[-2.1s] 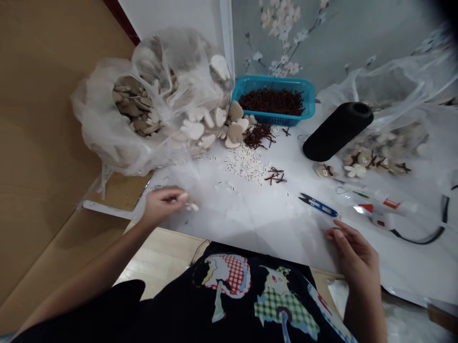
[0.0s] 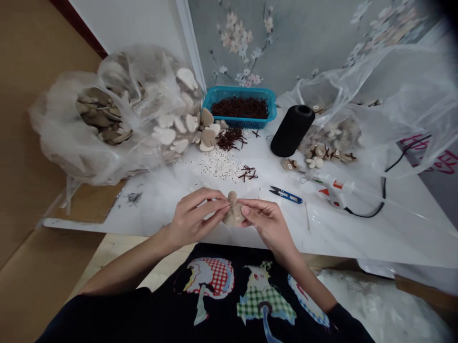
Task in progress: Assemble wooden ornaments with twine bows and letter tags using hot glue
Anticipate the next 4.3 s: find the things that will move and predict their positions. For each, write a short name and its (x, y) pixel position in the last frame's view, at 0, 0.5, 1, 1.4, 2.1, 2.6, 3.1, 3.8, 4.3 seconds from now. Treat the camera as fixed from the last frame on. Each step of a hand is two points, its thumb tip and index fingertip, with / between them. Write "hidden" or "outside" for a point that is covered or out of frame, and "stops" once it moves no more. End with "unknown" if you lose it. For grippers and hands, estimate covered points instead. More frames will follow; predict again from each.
beige bunny-shaped ornament: (234, 211) (232, 206) (227, 205) (224, 206) (221, 206) (81, 223) (92, 209) (238, 194) (246, 205)
left hand: (225, 208)/(230, 207) (220, 213)/(223, 210) (212, 214)/(213, 214) (215, 211)/(214, 196) (215, 204)/(213, 201) (71, 223)/(78, 224) (83, 216)/(85, 212) (224, 193)/(228, 187) (230, 208)/(241, 217)
right hand: (241, 209)/(236, 201) (233, 217)/(232, 200) (231, 210)/(230, 194) (230, 208)/(228, 193) (230, 210)/(228, 190) (231, 225)/(231, 216) (235, 225)/(235, 215) (234, 205)/(234, 190) (250, 210)/(245, 198)

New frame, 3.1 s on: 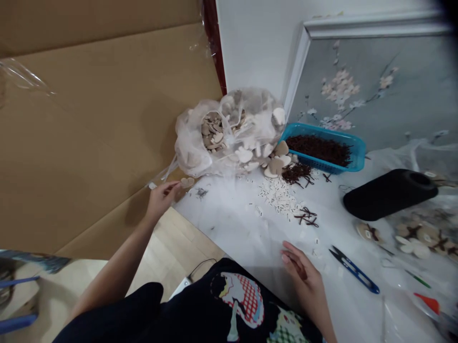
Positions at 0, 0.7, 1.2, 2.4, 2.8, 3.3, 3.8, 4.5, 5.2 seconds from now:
beige bunny-shaped ornament: (186, 184) (312, 233) (322, 249) (337, 245) stops
left hand: (182, 187)/(181, 184) (296, 224)/(301, 219) (296, 241)/(309, 258) (313, 248)/(306, 249) (313, 253)/(301, 252) (307, 253)/(302, 261) (304, 252)/(305, 265) (296, 250)/(311, 271) (295, 256)/(308, 281)
right hand: (285, 258)/(284, 246) (304, 241)/(304, 225) (322, 257)/(322, 242) (335, 249)/(335, 250) stops

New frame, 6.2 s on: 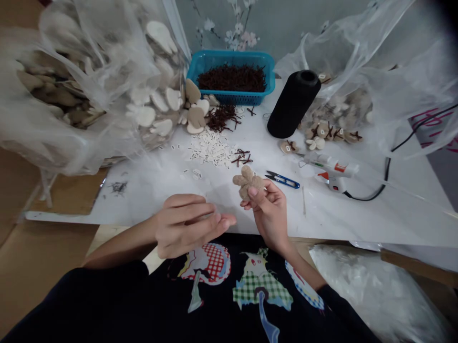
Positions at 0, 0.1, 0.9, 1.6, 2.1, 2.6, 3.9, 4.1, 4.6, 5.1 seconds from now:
beige bunny-shaped ornament: (249, 184) (249, 184) (244, 186) (231, 190) stops
left hand: (222, 214)/(234, 235) (223, 213)/(231, 236) (224, 215)/(225, 226) (220, 225)/(216, 237) (219, 223)/(236, 234) (222, 223)/(228, 237) (221, 226)/(238, 232) (226, 225)/(235, 228) (235, 231)/(231, 233) (230, 231)/(224, 235)
right hand: (250, 189)/(254, 190) (249, 189)/(253, 190) (244, 188)/(251, 177) (241, 236)/(237, 236) (247, 235)/(242, 240) (247, 234)/(243, 241) (251, 235)/(248, 238) (253, 234)/(249, 239) stops

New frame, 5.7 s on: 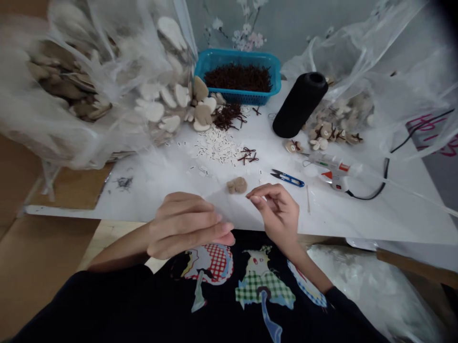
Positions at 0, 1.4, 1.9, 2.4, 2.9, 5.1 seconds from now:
right hand: (253, 199)/(253, 199) (125, 188)/(121, 177) (187, 243)/(187, 242) (233, 237)/(230, 239) (251, 262)/(245, 265) (114, 175)/(117, 186)

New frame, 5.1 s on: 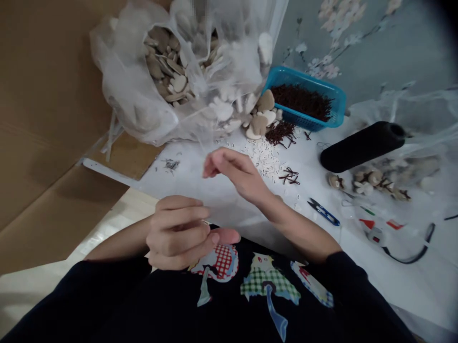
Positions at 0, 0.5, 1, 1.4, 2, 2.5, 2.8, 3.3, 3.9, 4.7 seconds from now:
right hand: (215, 160)/(205, 169) outside/(269, 299) unknown

